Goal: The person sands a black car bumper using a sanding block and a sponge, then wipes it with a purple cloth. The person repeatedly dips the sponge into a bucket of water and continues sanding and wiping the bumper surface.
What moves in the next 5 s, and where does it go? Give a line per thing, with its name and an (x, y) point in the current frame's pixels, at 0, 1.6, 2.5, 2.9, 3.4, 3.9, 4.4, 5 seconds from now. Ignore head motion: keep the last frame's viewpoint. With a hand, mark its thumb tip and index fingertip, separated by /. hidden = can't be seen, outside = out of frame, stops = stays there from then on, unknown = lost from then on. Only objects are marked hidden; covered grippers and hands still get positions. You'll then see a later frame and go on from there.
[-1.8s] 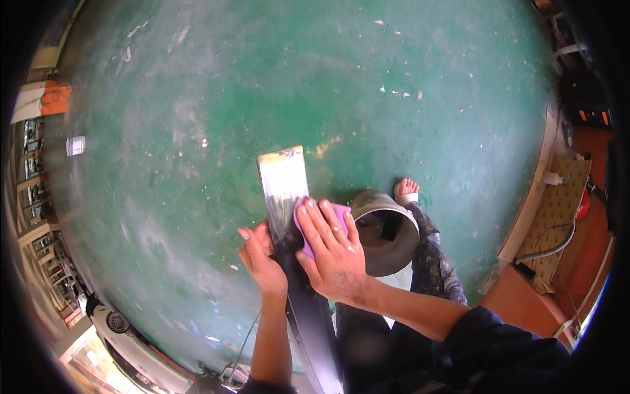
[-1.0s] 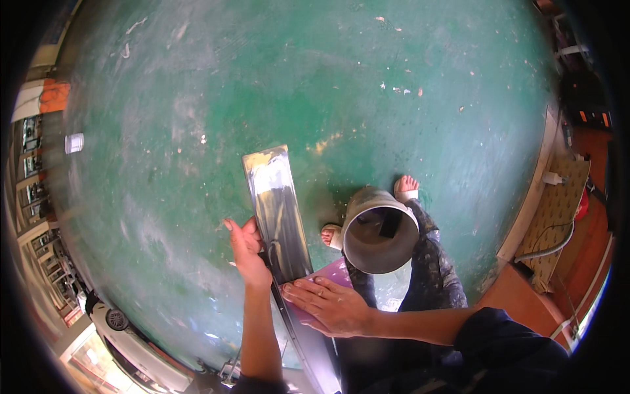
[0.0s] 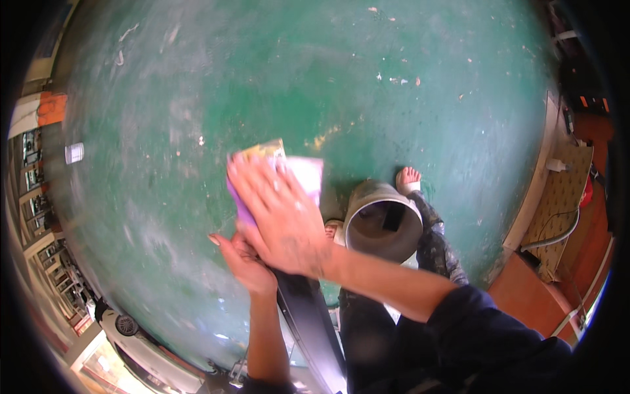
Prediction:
long black car bumper piece: (300, 295) (238, 267) outside stops
pink-purple sanding pad: (290, 182) (303, 252) (370, 221) hidden hidden hidden hidden hidden
purple cloth: hidden hidden hidden (389, 226) (416, 287) (417, 298) (404, 267) (421, 315)
left hand: (204, 244)/(252, 215) (201, 219)/(220, 202) (411, 300)/(402, 292) (382, 275)/(387, 269) (401, 238)/(405, 234) (404, 278)/(420, 262) (428, 287)/(397, 271) (396, 342)/(400, 290)
right hand: (243, 224)/(238, 170) (278, 276)/(275, 231) (371, 200)/(371, 195) (395, 248)/(398, 241) (432, 343)/(440, 334) (440, 298)/(413, 283) (417, 270)/(376, 260) (425, 342)/(407, 315)

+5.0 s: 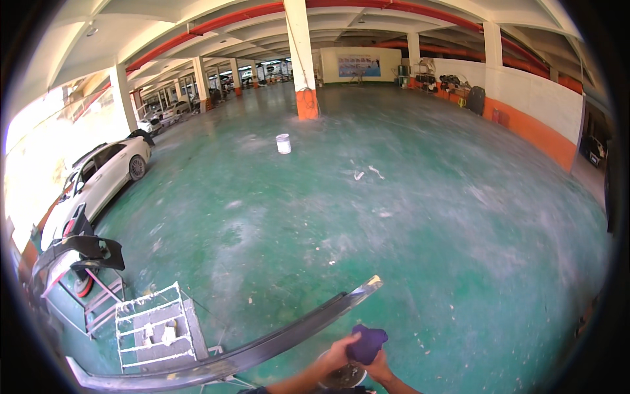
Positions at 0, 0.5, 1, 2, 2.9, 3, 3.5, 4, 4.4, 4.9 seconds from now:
purple cloth: (366, 344) (355, 357) (370, 341) (356, 350) (400, 322) (404, 329) (357, 356) (359, 349) (374, 333) (395, 330)
left hand: (358, 336)/(367, 335) (368, 348)/(377, 355) (373, 352)/(373, 331) (370, 357)/(368, 348) (384, 324)/(400, 316) (373, 321)/(395, 319) (367, 359)/(375, 351) (348, 361)/(357, 332) (384, 346)/(386, 327) (384, 341)/(391, 318)
right hand: (348, 363)/(360, 343) (368, 353)/(364, 340) (368, 351)/(366, 345) (374, 341)/(366, 334) (372, 347)/(376, 327) (375, 346)/(381, 324) (376, 352)/(365, 337) (373, 351)/(359, 339) (380, 329)/(367, 319) (436, 342)/(443, 302)

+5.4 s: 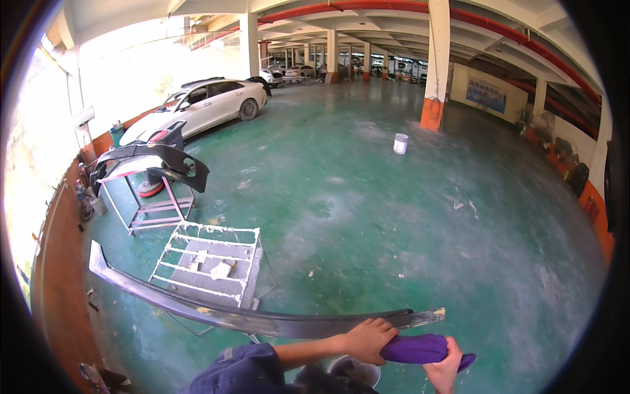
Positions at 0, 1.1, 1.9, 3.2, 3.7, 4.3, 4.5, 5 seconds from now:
purple cloth: (417, 349) (439, 374) (403, 378) (403, 372) (399, 365) (410, 377) (398, 374) (394, 362)
left hand: (388, 350)/(405, 327) (437, 387)/(468, 346) (405, 387)/(408, 383) (393, 385)/(399, 375) (389, 378)/(395, 362) outside outside/(382, 391) (392, 373)/(391, 363)
right hand: (420, 357)/(435, 342) (394, 389)/(405, 375) (422, 364)/(418, 360) (419, 368)/(416, 364) (395, 376)/(396, 369) (423, 368)/(419, 367) (417, 369)/(413, 365) (398, 362)/(399, 360)

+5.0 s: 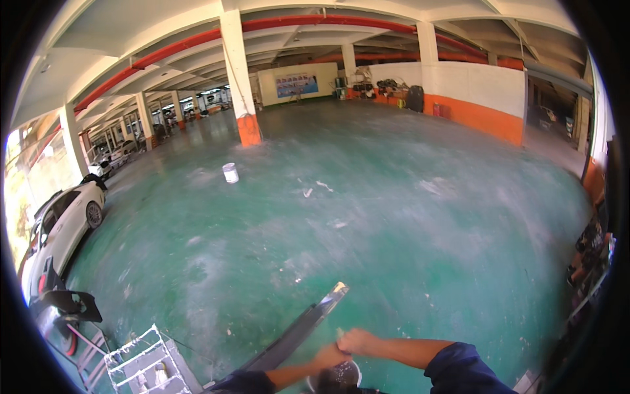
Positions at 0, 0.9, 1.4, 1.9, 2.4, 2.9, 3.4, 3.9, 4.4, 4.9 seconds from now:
purple cloth: (344, 350) (341, 355) (329, 355) (339, 363) (332, 381) (291, 387) (216, 357) outside outside outside
left hand: (352, 357)/(344, 351) (348, 367)/(338, 355) (325, 376)/(330, 351) (336, 375)/(332, 371) (319, 381)/(327, 389) (217, 380)/(224, 380) (257, 389)/(261, 372) outside/(270, 393) outside (218, 391)/(235, 381)
right hand: (346, 347)/(346, 345) (354, 361)/(352, 359) (319, 374)/(324, 366) (345, 369)/(341, 355) (329, 379)/(325, 378) (377, 346)/(369, 350) (149, 385)/(153, 368) (297, 371)/(263, 390) outside (351, 387)/(304, 391)

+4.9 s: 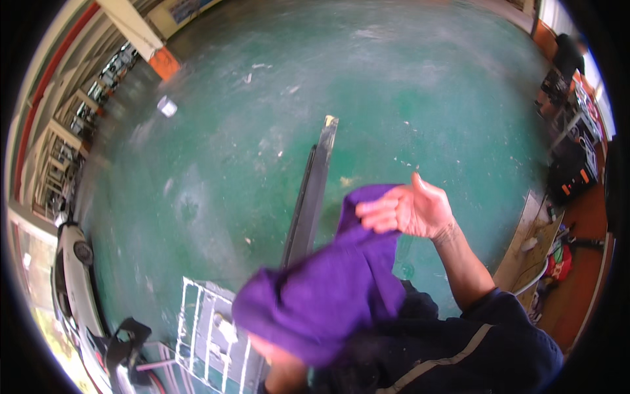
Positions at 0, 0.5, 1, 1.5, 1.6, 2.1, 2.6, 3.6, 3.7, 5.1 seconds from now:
long black car bumper piece: (303, 227) (303, 227) (303, 227) (301, 220) (305, 211) (306, 210) (311, 206) (323, 200) (322, 196) (311, 218)
purple cloth: (325, 291) (314, 284) (340, 244) (330, 221) (339, 197) (335, 205) (339, 178) (380, 227) (383, 220) (322, 205)
left hand: (292, 276)/(298, 253) (268, 285)/(290, 265) (311, 315)/(308, 300) (278, 309)/(282, 315) (279, 312)/(281, 317) (287, 313)/(289, 318) (281, 311)/(283, 316) (280, 310)/(281, 316) (281, 309)/(282, 315) (293, 317)/(286, 322)
right hand: (417, 171)/(378, 199) (356, 264)/(349, 268) (309, 239)/(315, 222) (313, 218)/(311, 208) (325, 193)/(321, 186) (323, 203)/(322, 188) (327, 165)/(329, 151) (385, 223)/(384, 223) (386, 218)/(383, 219) (327, 200)/(329, 189)

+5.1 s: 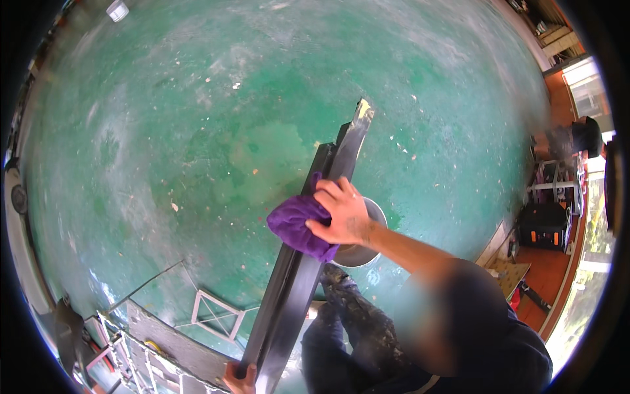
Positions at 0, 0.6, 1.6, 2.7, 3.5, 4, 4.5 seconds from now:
long black car bumper piece: (292, 276) (280, 302) (291, 278) (292, 262) (268, 353) (262, 386) (259, 371)
purple cloth: (303, 225) (287, 256) (326, 181) (364, 149) (307, 258) (251, 376) outside
left hand: (251, 373)/(241, 372) (240, 371)/(236, 371) (267, 248)/(266, 273) (266, 239)/(267, 258) outside outside outside
right hand: (313, 217)/(320, 196) (294, 259)/(302, 228) (323, 168)/(366, 153) (349, 178)/(366, 165) (299, 260)/(303, 230) outside/(245, 370) outside

